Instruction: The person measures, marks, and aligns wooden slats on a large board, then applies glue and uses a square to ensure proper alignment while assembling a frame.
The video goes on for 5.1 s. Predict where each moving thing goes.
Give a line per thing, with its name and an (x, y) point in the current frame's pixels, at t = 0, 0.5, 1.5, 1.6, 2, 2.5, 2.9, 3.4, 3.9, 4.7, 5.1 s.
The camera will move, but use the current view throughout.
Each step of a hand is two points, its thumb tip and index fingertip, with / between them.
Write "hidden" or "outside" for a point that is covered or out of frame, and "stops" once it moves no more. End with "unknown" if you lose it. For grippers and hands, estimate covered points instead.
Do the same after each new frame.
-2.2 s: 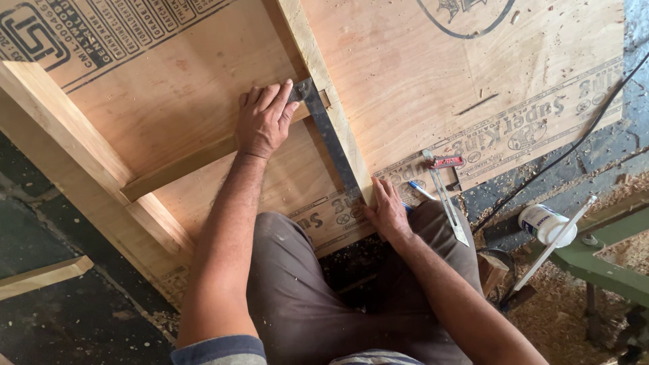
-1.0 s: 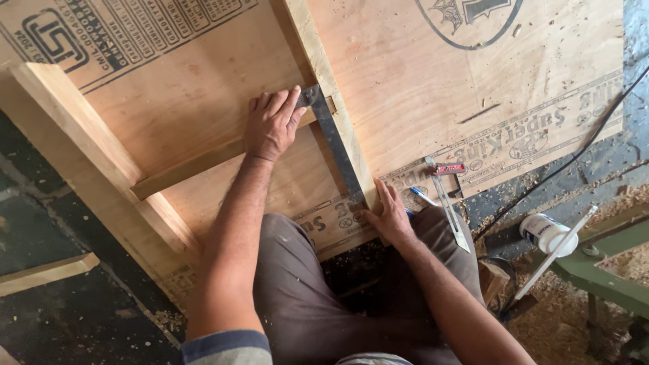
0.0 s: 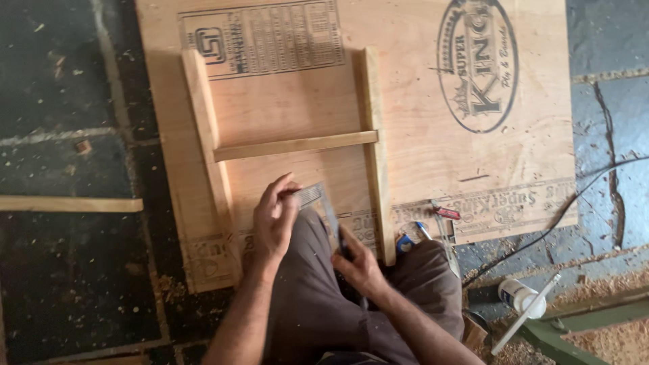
metal try square: (329, 208) (263, 156) (256, 164) (251, 168) (246, 173) (242, 175) (242, 175) (241, 175) (240, 173) stops
left hand: (302, 199)/(301, 179) (311, 134)/(298, 135) (237, 201)/(212, 195) (232, 222)/(209, 216) (253, 251)/(225, 240) (255, 243)/(225, 234) (254, 243)/(225, 233) (256, 245)/(227, 234) (253, 262)/(228, 246) (253, 266)/(234, 248) (253, 267)/(234, 247)
right hand: (333, 258)/(342, 223) (311, 226)/(309, 218) (280, 136)/(278, 134) (276, 136)/(273, 134) (266, 136)/(262, 131) stops

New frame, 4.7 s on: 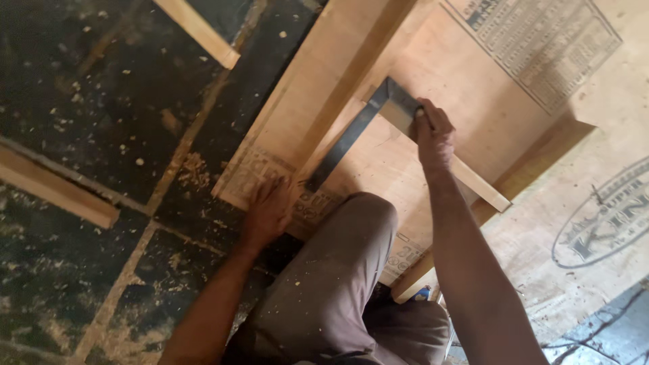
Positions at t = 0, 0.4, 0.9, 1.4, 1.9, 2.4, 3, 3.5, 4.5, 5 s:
metal try square: (362, 120) (368, 118) (366, 117) (365, 121) (366, 120) (366, 121) (364, 118) (363, 116) (367, 118) (567, 203)
left hand: (290, 210)/(287, 180) (289, 210)/(288, 179) (288, 215)/(286, 179) (287, 217)/(289, 183) (285, 214)/(286, 181) (284, 216)/(284, 181) (283, 215)/(282, 180) (281, 216)/(283, 184) (284, 210)/(280, 181) (333, 218)/(325, 187)
right hand: (419, 114)/(418, 102) (423, 115)/(422, 103) (421, 115)/(421, 102) (422, 116)/(420, 103) (422, 117)/(420, 104) (421, 118)/(421, 105) (420, 116)/(419, 103) (418, 114)/(418, 101) (425, 113)/(423, 102) (533, 252)/(539, 243)

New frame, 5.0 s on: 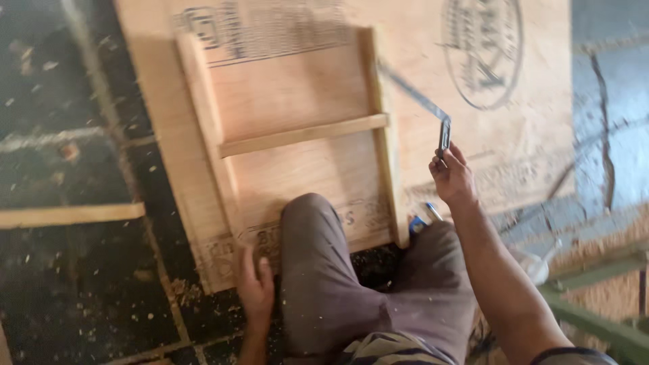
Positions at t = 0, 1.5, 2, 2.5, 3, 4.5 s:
metal try square: (428, 104) (452, 117) stops
H-shaped wooden frame: (66, 215) (66, 215) (66, 215) (66, 215) outside (31, 361)
left hand: (266, 260)/(249, 245) (330, 272)/(305, 248) (329, 277)/(302, 248) (246, 283)/(237, 277) (118, 360)/(129, 358) outside
right hand: (446, 153)/(445, 143) (448, 264)/(455, 247) (447, 258)/(459, 247) (455, 260)/(467, 251) (443, 257)/(452, 249) (201, 217)/(200, 179)

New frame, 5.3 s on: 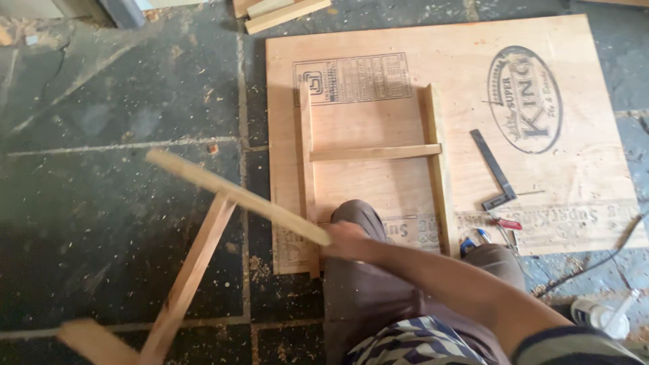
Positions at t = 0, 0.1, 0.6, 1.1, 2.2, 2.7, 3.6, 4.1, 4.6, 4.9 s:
H-shaped wooden frame: (189, 279) (207, 251) (359, 146) (379, 143) (380, 142) (377, 141) (374, 147) (331, 159) (217, 220) (185, 277)
left hand: (256, 327)/(258, 332) (252, 323)/(255, 328) (284, 268)/(284, 274) (300, 250)/(297, 256) (303, 243)/(300, 250) (302, 243)/(300, 249) (302, 249)/(297, 255) (290, 284)/(289, 288) (264, 352)/(270, 355) outside
right hand: (325, 252)/(321, 231) (353, 251)/(353, 225) (449, 244)/(457, 235) (450, 242)/(456, 237) (450, 241)/(457, 241) (449, 240)/(456, 235) (446, 245)/(453, 241) (436, 237)/(448, 222) (350, 215)/(349, 196) (308, 226)/(306, 206)

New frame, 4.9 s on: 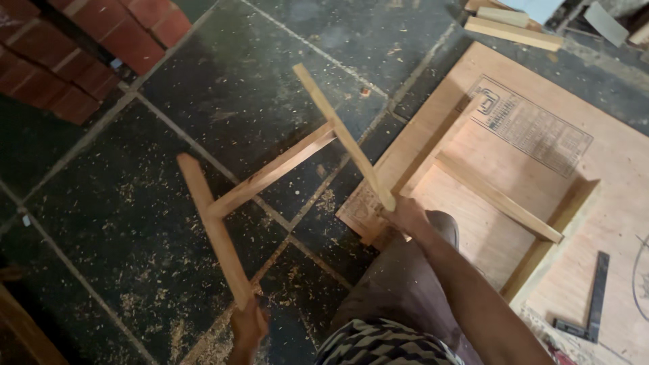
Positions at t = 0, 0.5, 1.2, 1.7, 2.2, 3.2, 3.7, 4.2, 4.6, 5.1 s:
H-shaped wooden frame: (272, 170) (254, 167) (235, 131) (233, 130) (219, 138) stops
left hand: (254, 297)/(257, 302) (248, 285)/(251, 290) (251, 229)/(246, 237) (250, 229)/(244, 235) (268, 213)/(259, 212) (358, 232)/(350, 228) (366, 235)/(357, 233) (366, 235)/(360, 228) (367, 234)/(362, 225) (363, 221)/(363, 226)
right hand: (382, 214)/(391, 199) (374, 207)/(380, 183) (510, 274)/(517, 271) (512, 327)/(518, 331) (523, 362)/outside (515, 356)/(524, 361) (524, 362)/outside (523, 364)/outside (517, 363)/outside (467, 321)/(477, 314)

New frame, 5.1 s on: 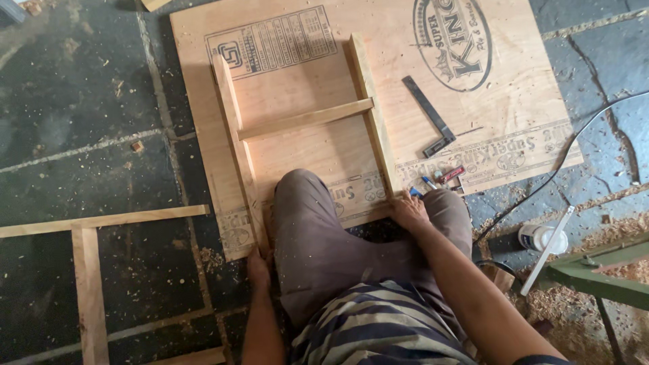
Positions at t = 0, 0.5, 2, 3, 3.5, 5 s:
H-shaped wooden frame: (305, 119) (306, 117) (307, 118) (299, 111) (298, 107) (307, 115)
left hand: (254, 242)/(261, 240) (265, 243)/(260, 239) (259, 233)/(254, 234) (242, 136)/(226, 142) (243, 136)/(227, 141) (308, 184)/(286, 175)
right hand: (388, 212)/(390, 198) (388, 213)/(391, 195) (387, 206)/(392, 189) (360, 121)/(370, 105) (360, 116)/(365, 100) (434, 212)/(435, 198)

